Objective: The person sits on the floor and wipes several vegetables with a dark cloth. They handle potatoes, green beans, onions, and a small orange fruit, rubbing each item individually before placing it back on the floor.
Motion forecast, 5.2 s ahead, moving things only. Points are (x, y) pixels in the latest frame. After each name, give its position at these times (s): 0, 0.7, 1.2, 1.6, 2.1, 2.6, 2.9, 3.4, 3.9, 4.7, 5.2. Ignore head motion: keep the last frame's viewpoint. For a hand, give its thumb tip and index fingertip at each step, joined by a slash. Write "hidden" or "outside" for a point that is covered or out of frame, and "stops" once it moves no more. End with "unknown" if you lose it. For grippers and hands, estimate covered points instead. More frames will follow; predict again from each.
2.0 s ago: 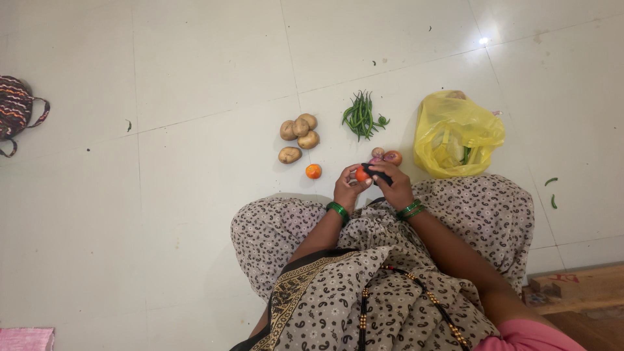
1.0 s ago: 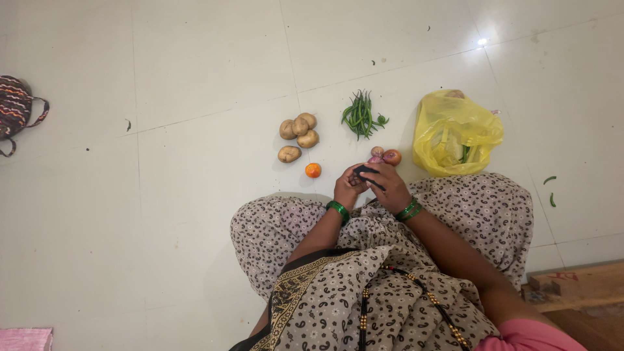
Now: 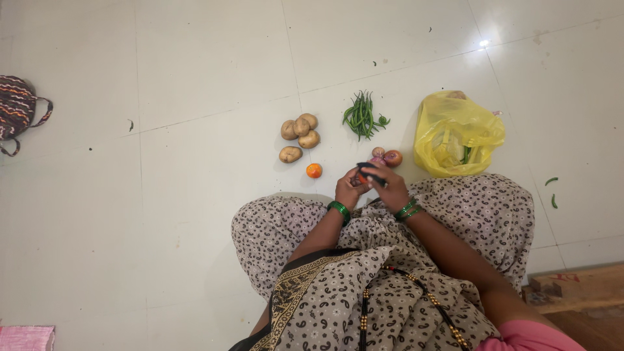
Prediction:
left hand: (370, 185)/(368, 169) (372, 187)/(368, 170) (373, 187)/(367, 167) (375, 188)/(370, 169) (374, 187)/(371, 171) (358, 168)/(364, 169) (363, 169)/(364, 172) (361, 168)/(363, 164) (373, 180)/(371, 166) (376, 184)/(371, 167) (377, 185)/(373, 167)
right hand: (367, 182)/(364, 168) (373, 182)/(368, 166) (378, 176)/(376, 166) (376, 176)/(373, 165) (375, 182)/(369, 165) (376, 184)/(366, 168) (378, 179)/(374, 163) (376, 181)/(369, 165) (380, 173)/(375, 160) (372, 179)/(368, 168) (379, 170)/(375, 163)

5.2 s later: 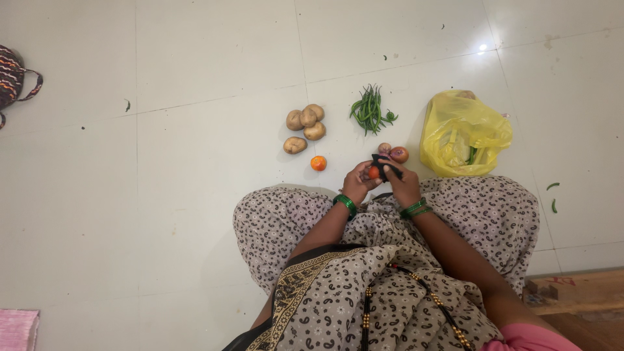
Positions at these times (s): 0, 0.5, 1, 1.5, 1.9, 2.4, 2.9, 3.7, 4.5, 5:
dark cloth: (384, 167) (379, 166) (371, 170) (376, 168) (386, 166) (380, 167) (385, 172) (388, 171) (394, 174) (382, 174)
left hand: (379, 181)/(376, 164) (380, 181)/(378, 165) (375, 181)/(375, 164) (378, 181)/(376, 163) (381, 182)/(376, 165) (377, 180)/(373, 163) (370, 168)/(366, 157) (381, 180)/(372, 163) (386, 186)/(372, 160) (384, 187)/(372, 163)
right hand: (384, 167)/(379, 159) (384, 167)/(378, 163) (375, 178)/(372, 169) (379, 179)/(377, 169) (384, 168)/(383, 162) (383, 177)/(380, 166) (384, 172)/(384, 164) (387, 170)/(385, 161) (389, 171)/(385, 168) (383, 179)/(379, 168)

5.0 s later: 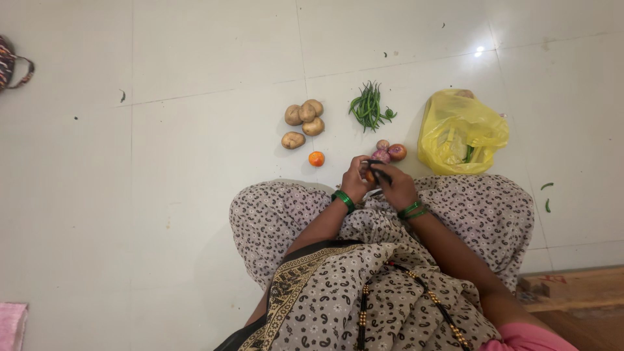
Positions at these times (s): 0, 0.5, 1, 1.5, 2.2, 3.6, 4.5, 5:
red-orange tomato: (371, 175) (388, 167) (385, 166) (376, 170) (360, 165) (358, 154) (368, 161) (365, 156)
dark cloth: (377, 171) (407, 169) (405, 173) (392, 172) (370, 169) (367, 165) (377, 160) (374, 162)
left hand: (379, 185)/(368, 160) (391, 176)/(383, 161) (386, 168)/(386, 158) (380, 179)/(373, 159) (365, 170)/(362, 155) (358, 153)/(360, 149) (365, 158)/(367, 152) (367, 160)/(364, 151)
right hand: (378, 176)/(375, 165) (403, 165)/(398, 163) (402, 174)/(399, 166) (389, 167)/(388, 158) (377, 176)/(365, 161) (371, 168)/(365, 152) (379, 160)/(372, 145) (378, 164)/(369, 148)

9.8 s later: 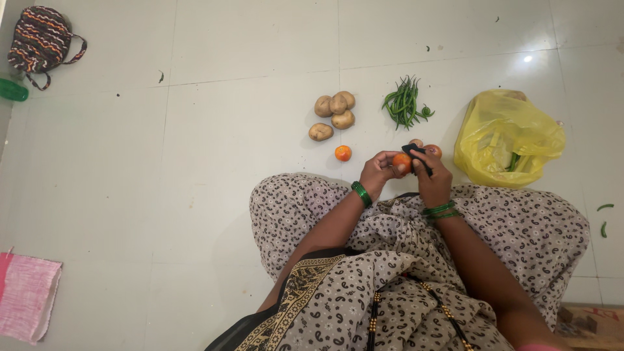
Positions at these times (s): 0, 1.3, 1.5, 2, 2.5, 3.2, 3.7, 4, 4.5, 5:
dark cloth: (416, 156) (406, 159) (415, 159) (408, 161) (413, 161) (405, 162) (416, 171) (411, 162) (419, 170) (419, 164)
right hand: (414, 160)/(414, 149) (409, 166)/(407, 157) (414, 159)/(410, 153) (410, 165)/(408, 155) (412, 163)/(409, 155) (407, 169)/(405, 159) (416, 162)/(414, 152) (409, 168)/(408, 158) (420, 159)/(415, 155) (417, 163)/(416, 155)

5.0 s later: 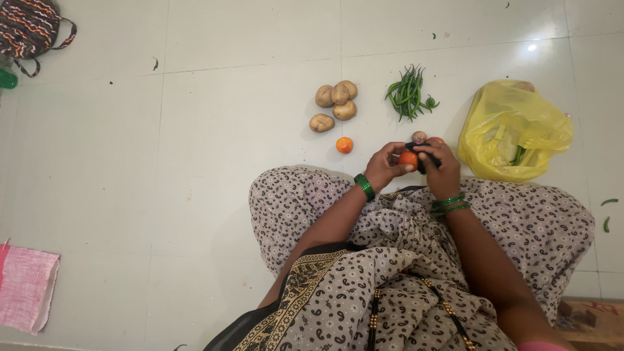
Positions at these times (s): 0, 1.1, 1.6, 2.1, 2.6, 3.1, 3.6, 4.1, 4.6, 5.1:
red-orange tomato: (408, 161) (413, 172) (410, 158) (415, 162) (412, 168) (418, 164) (425, 155) (391, 164) (371, 174) (377, 168)
dark cloth: (422, 156) (424, 159) (413, 149) (416, 145) (395, 154) (382, 149) (360, 141) (374, 140) (371, 147) (366, 141)
left hand: (412, 167)/(407, 146) (413, 182)/(417, 151) (411, 161)/(404, 146) (404, 152)/(401, 153) (382, 145)/(382, 147) (362, 144)/(363, 144) (343, 141)/(344, 143) (357, 138)/(358, 140) (366, 143)/(363, 139) (370, 154)/(365, 138)
right hand: (420, 154)/(419, 147) (422, 159)/(427, 150) (404, 171)/(419, 146) (413, 168)/(422, 140) (417, 160)/(412, 150) (417, 162)/(418, 149) (420, 153)/(426, 144) (386, 168)/(403, 143) (367, 180)/(371, 159) (371, 171)/(375, 160)

